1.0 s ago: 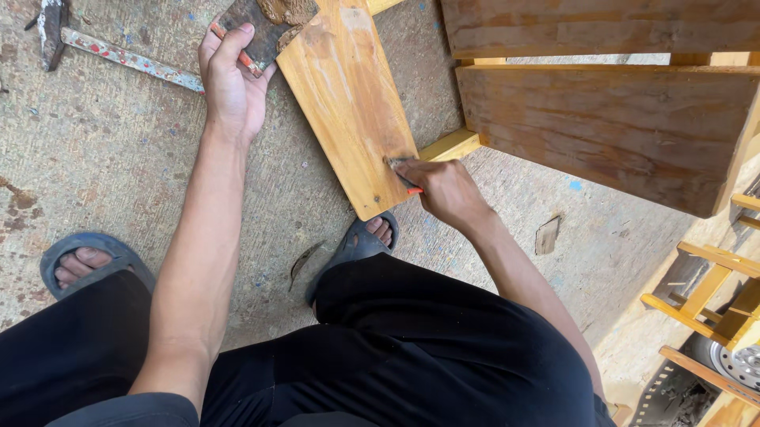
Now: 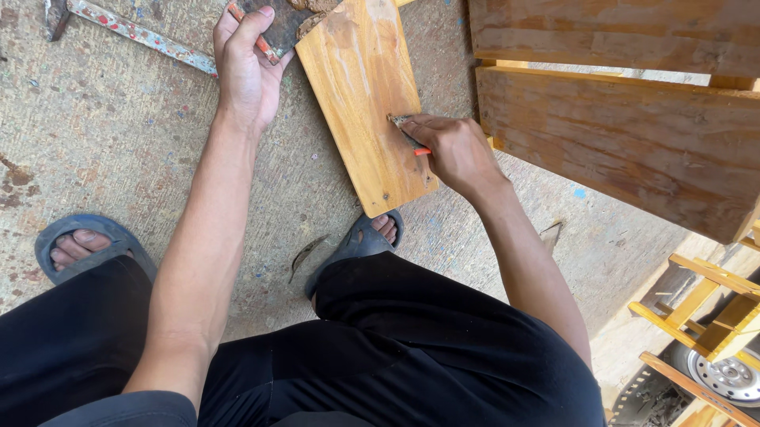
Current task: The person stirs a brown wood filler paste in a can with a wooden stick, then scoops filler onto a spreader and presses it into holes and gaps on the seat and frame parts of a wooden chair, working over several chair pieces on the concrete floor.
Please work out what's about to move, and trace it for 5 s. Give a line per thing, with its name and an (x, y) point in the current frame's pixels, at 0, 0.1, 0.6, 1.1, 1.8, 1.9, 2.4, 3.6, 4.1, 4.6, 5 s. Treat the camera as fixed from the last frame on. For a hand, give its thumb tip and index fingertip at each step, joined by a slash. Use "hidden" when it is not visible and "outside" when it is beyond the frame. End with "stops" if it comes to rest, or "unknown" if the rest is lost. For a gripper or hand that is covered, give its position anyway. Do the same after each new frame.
wide metal scraper with orange edge and brown filler: (280, 18) (281, 19) (297, 17) (429, 46) outside outside (262, 5) (259, 1) (255, 2) (260, 4) (267, 8)
narrow putty knife with orange end: (407, 133) (407, 155) (464, 192) (439, 201) (368, 180) (356, 185) (393, 196) (425, 177) (424, 173) (433, 193) (391, 193)
left hand: (264, 14)/(260, 6) (266, 19)/(262, 8) (287, 17)/outside (427, 30)/(420, 17) outside outside outside outside outside outside outside
right hand: (433, 151)/(408, 131) (435, 164)/(405, 151) (465, 195)/(458, 184) (444, 204)/(438, 198) (350, 196)/(375, 174) (336, 203)/(359, 177) (391, 201)/(398, 188) (419, 187)/(424, 178) (418, 181)/(422, 182) (427, 203)/(429, 195) (387, 204)/(398, 181)

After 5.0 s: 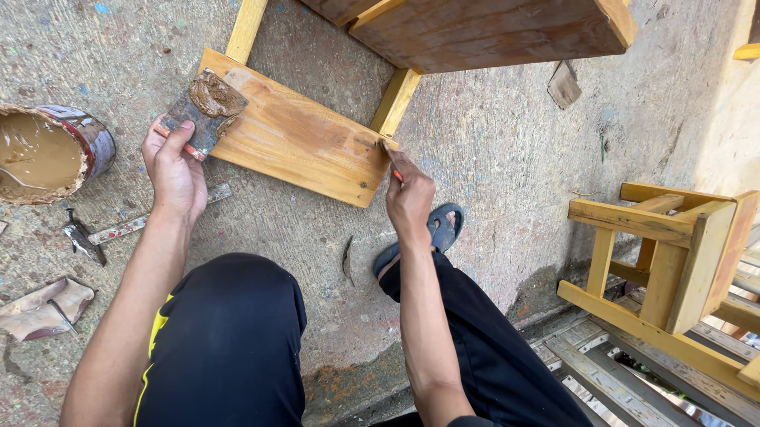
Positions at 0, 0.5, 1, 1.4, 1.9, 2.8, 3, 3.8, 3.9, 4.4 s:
narrow putty knife with orange end: (391, 160) (384, 175) (364, 162) (397, 157) (371, 164) (381, 164) (374, 182) (387, 161) (386, 152) (389, 162)
left hand: (188, 123)/(179, 109) (194, 110)/(182, 102) (194, 108)/(182, 101) (194, 110)/(183, 99) (192, 110)/(181, 100) (194, 116)/(185, 105) (193, 114)/(182, 101) (194, 110)/(183, 99) (194, 113)/(184, 100) (197, 106)/(185, 97)
right hand: (394, 170)/(388, 147) (386, 180)/(381, 165) (364, 170)/(363, 153) (394, 160)/(391, 145) (373, 167)/(368, 150) (385, 184)/(379, 153) (381, 196)/(373, 168) (397, 175)/(385, 153) stops

